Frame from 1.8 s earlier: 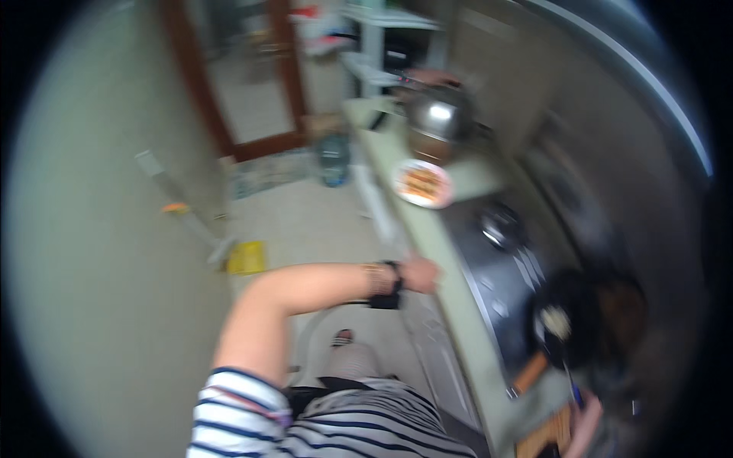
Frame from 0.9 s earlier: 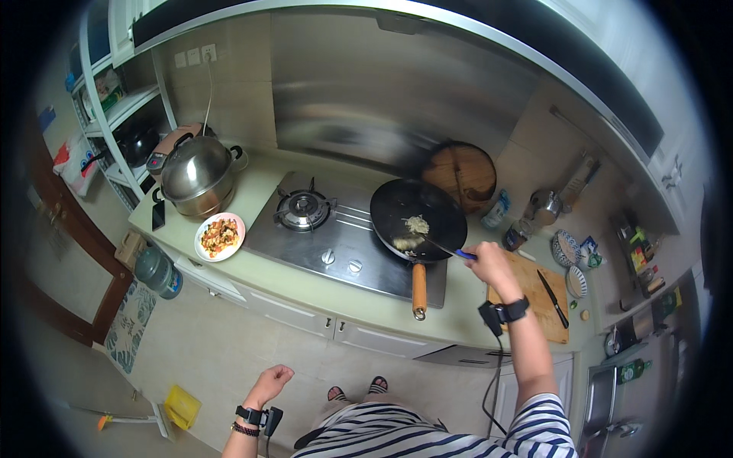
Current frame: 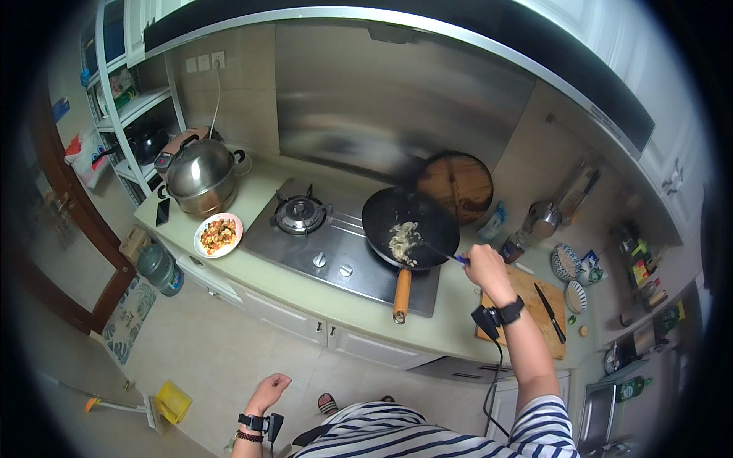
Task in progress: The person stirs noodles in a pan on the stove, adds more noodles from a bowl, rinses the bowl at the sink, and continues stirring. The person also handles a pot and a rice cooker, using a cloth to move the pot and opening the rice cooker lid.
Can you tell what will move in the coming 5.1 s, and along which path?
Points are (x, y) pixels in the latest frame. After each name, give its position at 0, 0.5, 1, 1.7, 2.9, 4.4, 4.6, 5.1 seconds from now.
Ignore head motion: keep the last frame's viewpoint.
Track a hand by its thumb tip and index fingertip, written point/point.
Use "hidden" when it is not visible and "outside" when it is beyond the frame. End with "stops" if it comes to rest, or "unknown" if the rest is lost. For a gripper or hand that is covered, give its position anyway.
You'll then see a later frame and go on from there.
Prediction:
metal spatula with blue handle: (441, 253) (446, 255) (425, 240) (435, 246) (447, 279) stops
left hand: (289, 381)/(289, 382) (283, 384)/(284, 385) (289, 383)/(289, 383) (293, 380)/(293, 381) (380, 406)/(376, 404) (492, 454)/(487, 452) (494, 453)/(489, 451) (487, 421)/(480, 419)
right hand: (468, 264)/(464, 256) (477, 267)/(470, 258) (438, 251)/(437, 240) (455, 269)/(453, 259) (488, 413)/(486, 415) unknown

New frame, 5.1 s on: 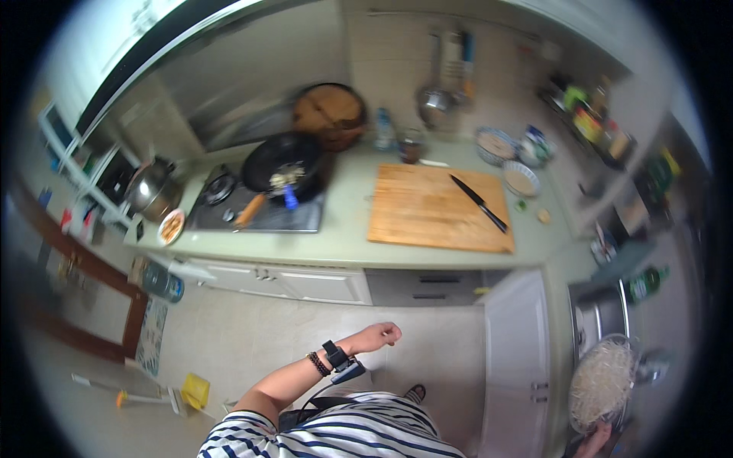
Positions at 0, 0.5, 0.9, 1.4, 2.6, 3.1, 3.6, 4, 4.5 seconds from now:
metal spatula with blue handle: (289, 191) (280, 181) (271, 180) (256, 179) (273, 195) stops
round wire mesh strainer: (604, 385) (372, 159) (322, 108) (276, 126) (247, 131) (251, 135) (242, 140) (248, 114) (420, 176)
pile of white noodle-like bean sprouts: (602, 384) (390, 162) (326, 110) (280, 134) (274, 164) stops
left hand: (398, 335)/(398, 335) (299, 196)/(311, 207) (291, 202)/(293, 207) (274, 197)/(276, 201) (246, 149)/(252, 140) (255, 159)/(260, 155) (251, 154)/(255, 151) (282, 144)/(285, 142) (433, 261)/(441, 252)
right hand: (600, 420)/(598, 422) (448, 174)/(448, 174) (363, 92)/(367, 95) (295, 110)/(297, 108) (268, 135)/(267, 123) (266, 133)/(267, 108) (275, 148)/(273, 127) (314, 143)/(326, 135) (477, 243)/(471, 232)

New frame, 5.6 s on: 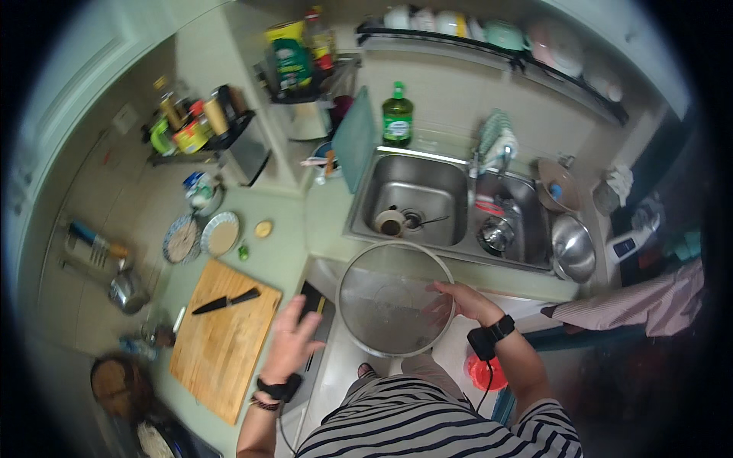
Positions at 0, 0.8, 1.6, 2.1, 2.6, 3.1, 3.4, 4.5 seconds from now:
round wire mesh strainer: (396, 299) (413, 207) (438, 194) (430, 205) (418, 219) (426, 208) (437, 205) (425, 219)
chrome swivel faucet draped with green striped cloth: (496, 143) (462, 131) (469, 126) stops
left hand: (320, 343)/(318, 314) (383, 212)/(395, 210) (427, 176)/(433, 180) (421, 182)/(428, 187) (387, 186)/(397, 193) (404, 234)/(402, 224) (424, 216)/(414, 201) (409, 234)/(414, 237)
right hand: (438, 282)/(426, 290) (459, 162)/(468, 147) (437, 213)/(439, 195) (426, 190)/(426, 178) (456, 207)/(445, 215) (458, 176)/(453, 174) (458, 176)/(460, 175) (470, 183)/(462, 172)

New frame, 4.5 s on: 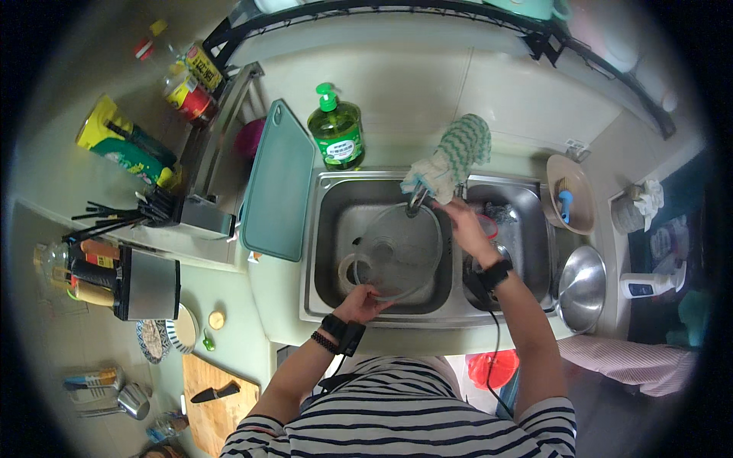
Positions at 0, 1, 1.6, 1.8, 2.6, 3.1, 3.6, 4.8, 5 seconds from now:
round wire mesh strainer: (397, 252) (539, 269) (583, 287) (584, 284) (583, 285) (583, 285) (583, 285) hidden hidden
small white cup with dark contents: (354, 270) (354, 270) (360, 271) (365, 269) (267, 294) (271, 288) (271, 288) hidden hidden
left hand: (378, 291)/(386, 285) (366, 247)/(363, 247) (356, 257)/(364, 255) (360, 258)/(368, 254) (254, 302)/(258, 290) (256, 300)/(248, 292) (283, 373)/(273, 360) outside outside
right hand: (452, 218)/(439, 205) (549, 328)/(565, 321) (579, 318)/(590, 308) (567, 305)/(575, 293) (420, 261)/(425, 260) (438, 281)/(438, 277) (529, 270)/(526, 268) outside outside

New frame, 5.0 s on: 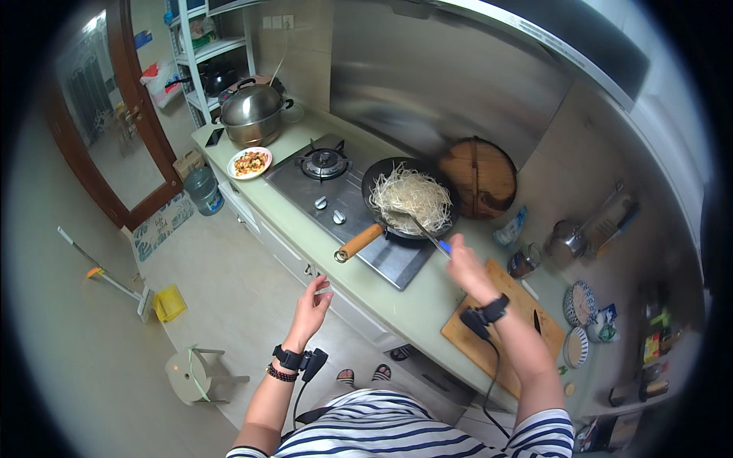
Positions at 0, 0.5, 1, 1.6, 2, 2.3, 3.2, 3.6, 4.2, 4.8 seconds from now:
metal spatula with blue handle: (426, 234) (436, 227) (457, 238) (471, 214) (452, 219) (449, 222) (443, 227) (436, 217) stops
left hand: (330, 296)/(325, 277) (334, 266)/(332, 262) (329, 268)/(331, 266) (334, 264)/(332, 269) (337, 266)/(332, 270) (337, 267)/(331, 270) (344, 265)/(340, 272) (340, 261)/(339, 266) stops
right hand: (455, 258)/(454, 244) (459, 258)/(458, 240) (470, 266)/(471, 250) (486, 237)/(487, 229) (469, 239)/(468, 228) (478, 258)/(475, 241) (472, 257)/(467, 240) (465, 248)/(459, 233) (463, 244)/(457, 237) (461, 241)/(455, 236)

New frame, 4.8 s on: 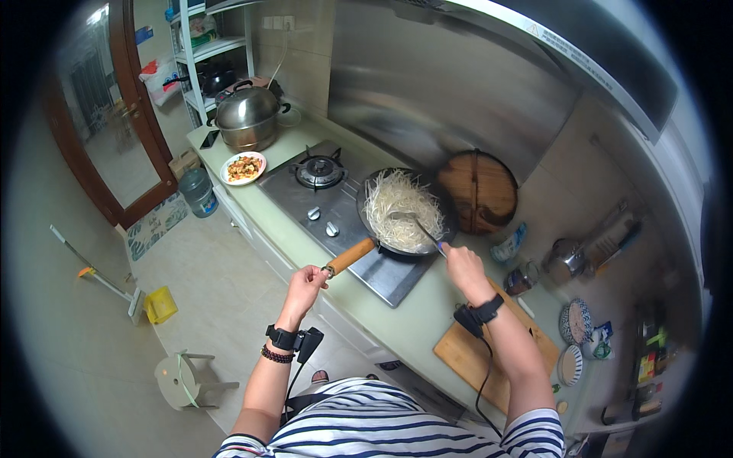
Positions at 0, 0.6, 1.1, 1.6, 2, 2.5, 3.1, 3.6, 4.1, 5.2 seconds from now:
metal spatula with blue handle: (426, 231) (466, 214) (451, 231) (451, 227) (447, 244) (451, 251) (437, 247) (432, 230) (428, 226) (423, 192)
right hand: (457, 257)/(450, 252) (491, 239)/(490, 226) (470, 235)/(475, 242) (483, 252)/(479, 238) (487, 278)/(482, 259) (496, 285)/(490, 266) (469, 270)/(462, 256) (459, 262)/(455, 248) (460, 249)/(453, 238) (444, 189)/(440, 186)

